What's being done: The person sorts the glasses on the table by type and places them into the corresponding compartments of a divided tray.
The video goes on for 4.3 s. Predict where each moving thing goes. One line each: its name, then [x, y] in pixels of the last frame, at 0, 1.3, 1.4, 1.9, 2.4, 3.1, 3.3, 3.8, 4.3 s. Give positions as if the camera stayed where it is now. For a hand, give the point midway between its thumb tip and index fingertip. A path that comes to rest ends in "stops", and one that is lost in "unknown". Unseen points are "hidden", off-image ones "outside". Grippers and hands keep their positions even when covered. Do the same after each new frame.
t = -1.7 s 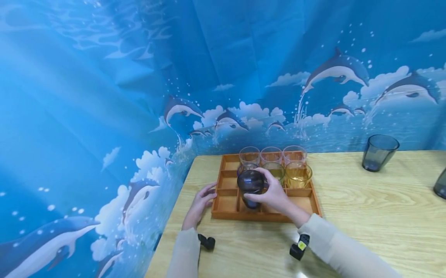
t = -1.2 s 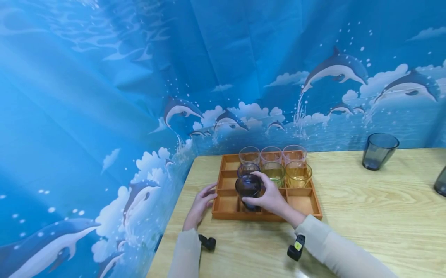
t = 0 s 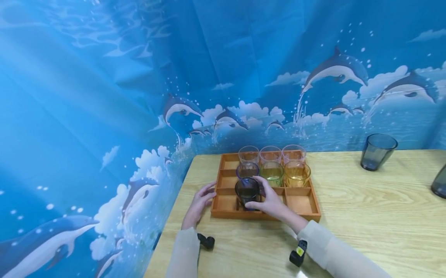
right hand: [249, 190] [286, 192] [290, 191] [306, 190] [330, 185] [354, 177] [364, 171] [383, 160] [390, 148]

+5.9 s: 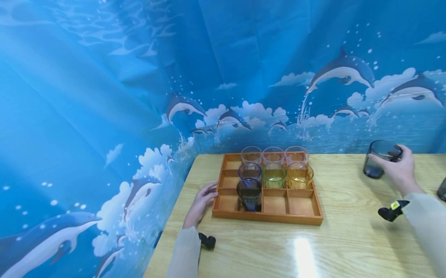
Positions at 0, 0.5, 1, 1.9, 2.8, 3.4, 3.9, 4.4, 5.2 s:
dark gray glass: [381, 159] [378, 165] [375, 168] [360, 175] [346, 178] [331, 182] [310, 185] [295, 192] [281, 189]
right hand: [385, 148] [380, 155] [377, 157] [362, 164] [347, 170] [329, 177] [310, 180] [294, 187] [280, 184]

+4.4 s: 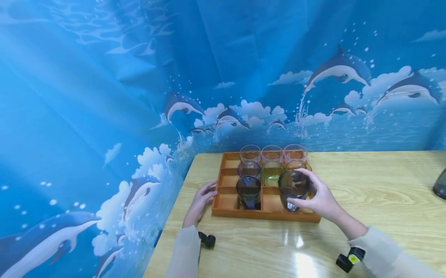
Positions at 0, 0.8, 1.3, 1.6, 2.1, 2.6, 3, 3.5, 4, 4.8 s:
dark gray glass: [294, 189] [280, 187] [277, 192] stops
right hand: [293, 184] [279, 182] [277, 188] [276, 190] [279, 190] [290, 190] [303, 188] [320, 189] [340, 189] [370, 184]

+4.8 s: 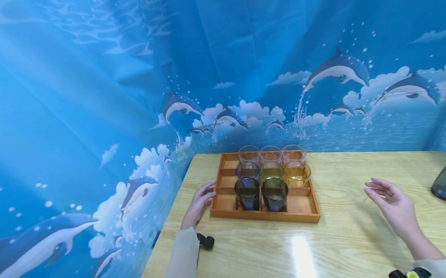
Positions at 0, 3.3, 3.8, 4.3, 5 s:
dark gray glass: [440, 185] hidden hidden hidden [410, 184]

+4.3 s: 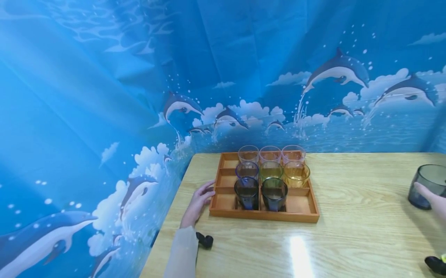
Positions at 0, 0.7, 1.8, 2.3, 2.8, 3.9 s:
dark gray glass: hidden [408, 184] [378, 186] [358, 188] [343, 186] [308, 187]

